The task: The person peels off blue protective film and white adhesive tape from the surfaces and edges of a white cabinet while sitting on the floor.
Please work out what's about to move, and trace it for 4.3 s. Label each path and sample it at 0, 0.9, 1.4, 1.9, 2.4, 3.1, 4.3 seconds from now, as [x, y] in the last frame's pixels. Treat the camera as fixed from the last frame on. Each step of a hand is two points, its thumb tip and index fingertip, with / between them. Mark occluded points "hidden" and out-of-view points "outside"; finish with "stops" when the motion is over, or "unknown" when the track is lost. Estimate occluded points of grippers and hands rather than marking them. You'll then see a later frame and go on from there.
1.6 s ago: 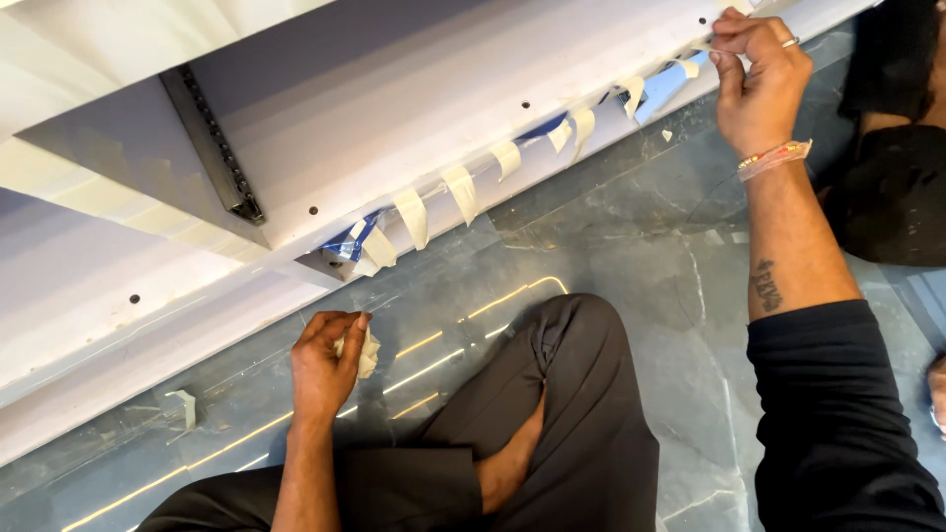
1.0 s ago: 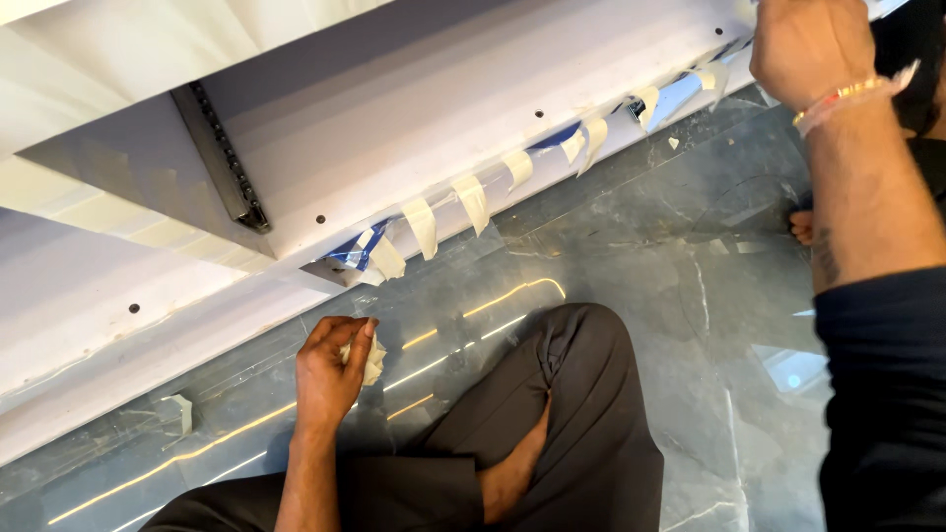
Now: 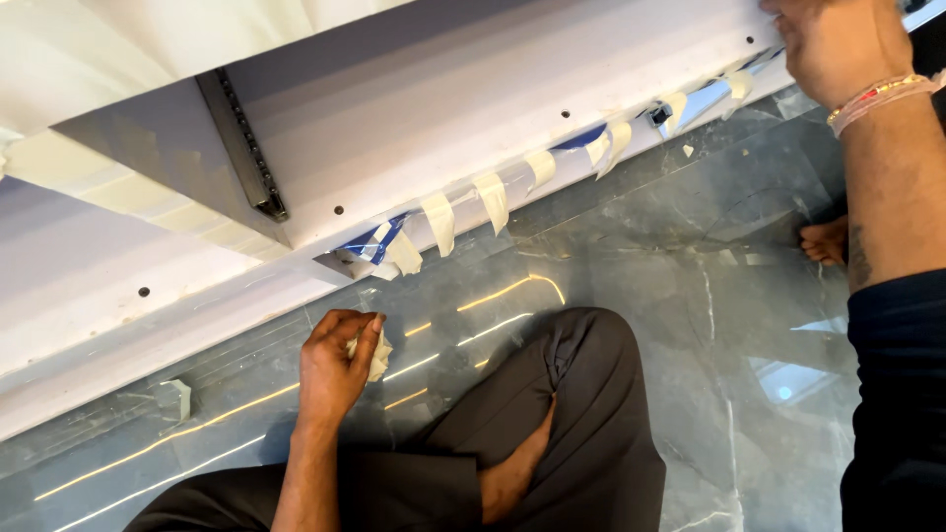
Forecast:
right hand: [789, 17]/[784, 10] [751, 127]/[834, 71] [709, 107]/[713, 90] [692, 100]/[693, 94] [634, 217]/[631, 221] [586, 153]/[570, 174] [408, 206]/[398, 222]

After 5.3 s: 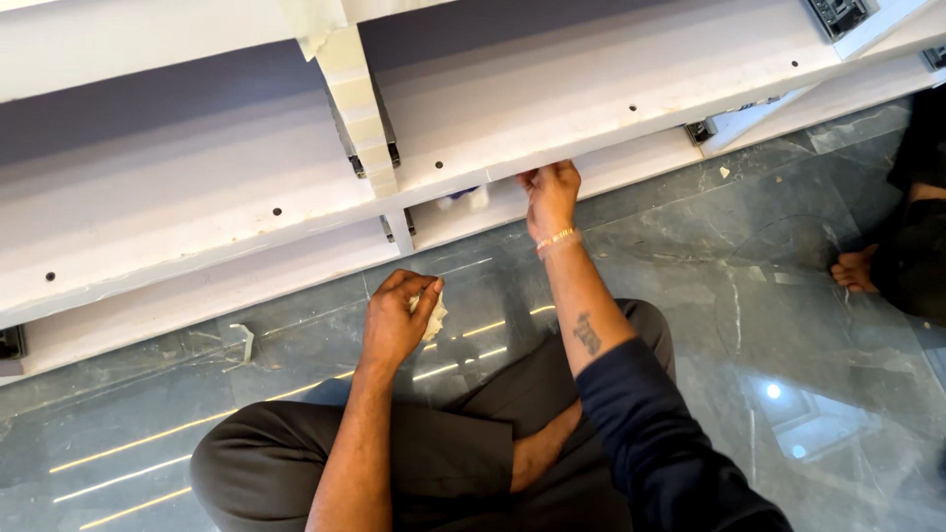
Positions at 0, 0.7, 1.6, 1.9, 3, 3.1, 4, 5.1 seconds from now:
crumpled ball of masking tape: [433, 315] [432, 311] [436, 314] [435, 313] [465, 316] [462, 316] [488, 317] [444, 357]
blue protective film strip with tape tabs: [510, 183] [638, 169] [609, 161] [685, 150] [486, 334] [479, 363] hidden hidden
left hand: [440, 280]/[435, 280] [441, 280]/[437, 279] [441, 283]/[438, 281] [442, 283]/[438, 279] [460, 311]/[469, 267] [455, 307]/[469, 271] [471, 333]/[456, 272] [422, 344]/[429, 267]
right hand: [542, 149]/[537, 152] [632, 193]/[627, 199] [657, 112]/[666, 106] [712, 152]/[720, 160] [479, 314]/[480, 306] [473, 314]/[471, 303] [500, 293]/[501, 275] [463, 302]/[459, 291]

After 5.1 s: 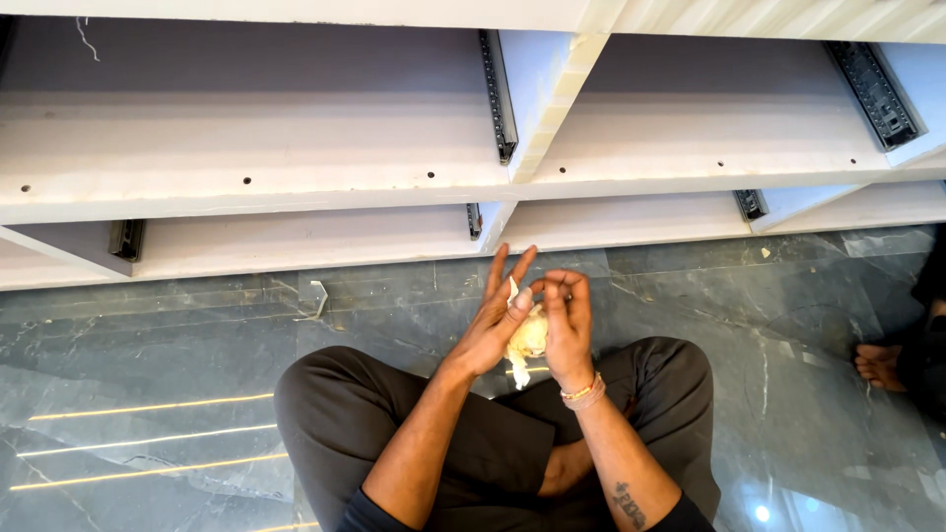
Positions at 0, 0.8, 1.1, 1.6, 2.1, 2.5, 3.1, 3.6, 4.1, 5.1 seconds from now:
crumpled ball of masking tape: [528, 332] [501, 284] [499, 279] [509, 277] [507, 275] [487, 262] [394, 242] [449, 260] [462, 265] [461, 266]
small masking tape piece: hidden hidden hidden hidden [605, 57] [615, 43] [450, 244] hidden hidden hidden
left hand: [530, 306]/[527, 255] [524, 285]/[508, 249] [523, 280]/[504, 244] [535, 281]/[504, 233] [535, 278]/[481, 219] [512, 267]/[451, 220] [375, 261]/[395, 214] [436, 239]/[440, 219] [459, 242]/[471, 242] [459, 243]/[471, 242]
right hand: [553, 288]/[544, 283] [613, 50]/[644, 5] [609, 42]/outside [610, 46]/outside [618, 27]/[615, 14] [646, 36]/[637, 29] [460, 243]/[453, 238] [608, 86]/[614, 55] [632, 40]/[609, 27] [609, 53]/[591, 58]

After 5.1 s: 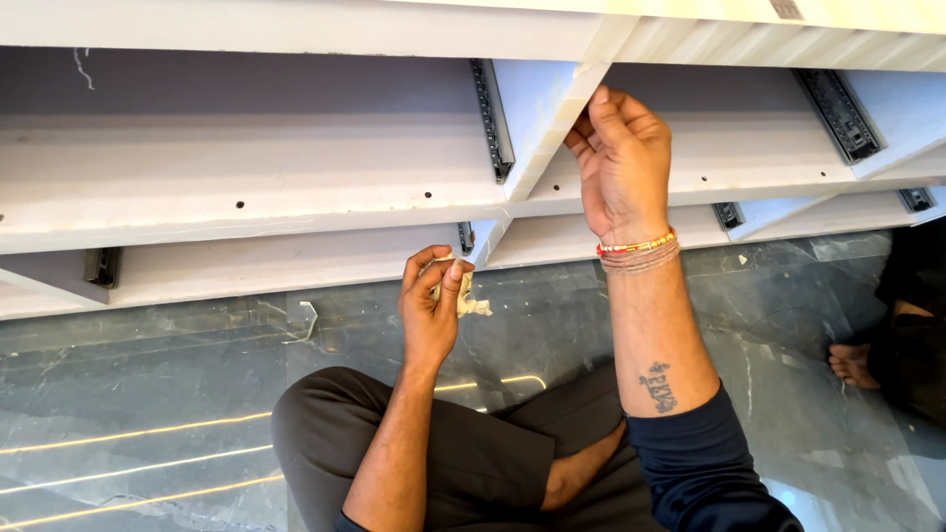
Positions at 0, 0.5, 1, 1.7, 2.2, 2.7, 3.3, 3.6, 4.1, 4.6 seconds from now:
crumpled ball of masking tape: [458, 288] [455, 289] [395, 274] [443, 286] [452, 286] [447, 292] [436, 283] [433, 271] [416, 270] [438, 279]
small masking tape piece: [585, 92] [595, 100] [476, 231] hidden hidden hidden hidden hidden hidden hidden
small masking tape piece: hidden hidden hidden [556, 130] [556, 130] [556, 130] [556, 133] [563, 146] [537, 143] [466, 290]
left hand: [457, 267]/[467, 265] [449, 265]/[461, 268] [357, 283]/[389, 243] [408, 264]/[428, 237] [426, 259]/[430, 240] [448, 269]/[452, 261] [396, 259]/[431, 239] [407, 256]/[390, 232] [375, 259]/[393, 243] [431, 292]/[435, 252]
right hand: [599, 91]/[583, 95] [601, 101]/[592, 97] [500, 220]/[485, 219] [574, 110]/[573, 97] [561, 117]/[565, 100] [559, 127]/[553, 124] [571, 129]/[566, 128] [573, 167]/[574, 170] [522, 189]/[522, 185] [495, 271]/[482, 295]

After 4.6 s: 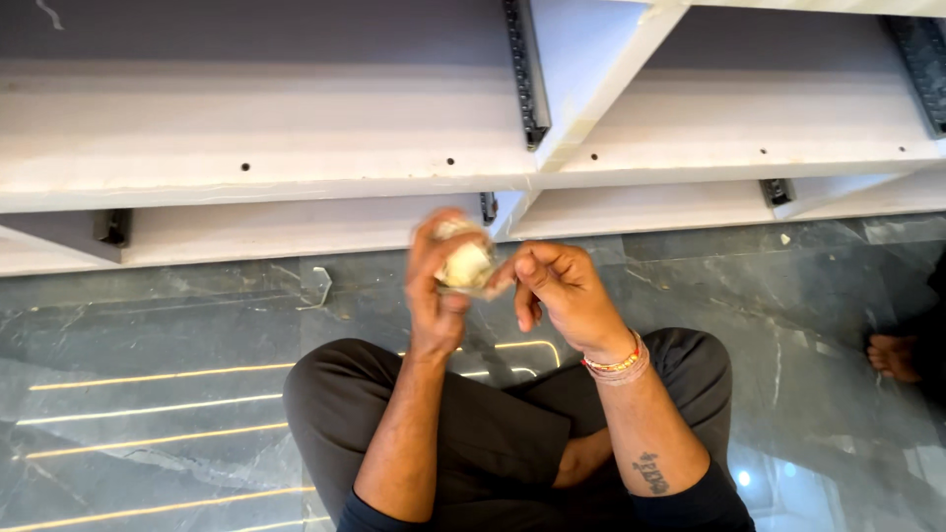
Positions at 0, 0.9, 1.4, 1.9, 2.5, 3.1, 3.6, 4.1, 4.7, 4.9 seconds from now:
crumpled ball of masking tape: [466, 262] [486, 268] [481, 254] [473, 253] [379, 250] [462, 264] [465, 263] [469, 262] [474, 266] [477, 267]
small masking tape piece: hidden [588, 136] [588, 136] [603, 130] [448, 194] hidden hidden hidden hidden hidden
left hand: [457, 277]/[464, 230] [470, 238]/[480, 220] [460, 239]/[461, 204] [449, 240]/[461, 218] [357, 276]/[370, 229] [448, 237]/[441, 204] [449, 237]/[446, 208] [457, 237]/[452, 211] [465, 239]/[462, 218] [467, 240]/[465, 220]
right hand: [528, 256]/[511, 280] [597, 105]/[607, 89] [597, 111]/[594, 101] [610, 111]/[608, 111] [470, 226]/[454, 230] [609, 147]/[613, 128] [601, 135]/[614, 114] [596, 146]/[614, 126] [585, 154]/[589, 136] [572, 157]/[573, 156]

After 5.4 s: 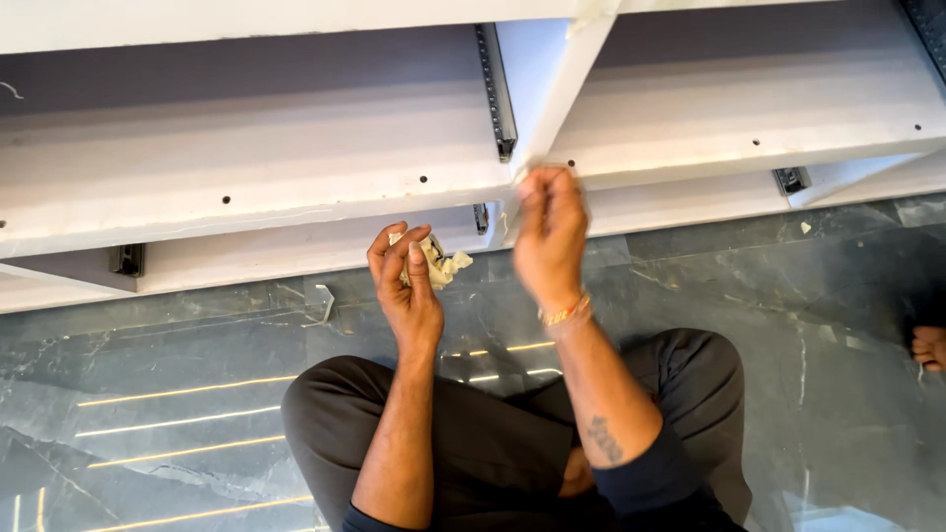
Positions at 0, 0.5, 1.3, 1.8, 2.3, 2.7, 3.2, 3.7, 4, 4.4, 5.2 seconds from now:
crumpled ball of masking tape: [432, 263] [342, 270] [448, 273] [456, 269] [456, 273] [448, 275] [436, 273] [422, 270] [363, 276] [321, 277] [422, 275]
small masking tape piece: hidden hidden [516, 179] [516, 179] [516, 179] [523, 180] [532, 184] [499, 189] [486, 193] [377, 233] hidden
left hand: [414, 247]/[426, 231] [319, 287]/[342, 246] [434, 248]/[445, 254] [445, 245]/[453, 251] [444, 250]/[452, 250] [435, 250]/[445, 250] [421, 249]/[434, 248] [399, 250]/[414, 247] [327, 274]/[351, 257] [270, 297]/[303, 254] [415, 248]/[420, 246]
right hand: [534, 174]/[532, 180] [428, 277]/[438, 284] [546, 165]/[548, 128] [529, 169]/[545, 138] [530, 170]/[533, 166] [527, 177]/[542, 172] [533, 178]/[543, 186] [496, 193]/[501, 201] [486, 199]/[490, 201] [397, 259]/[397, 259] [543, 28]/[618, 19]

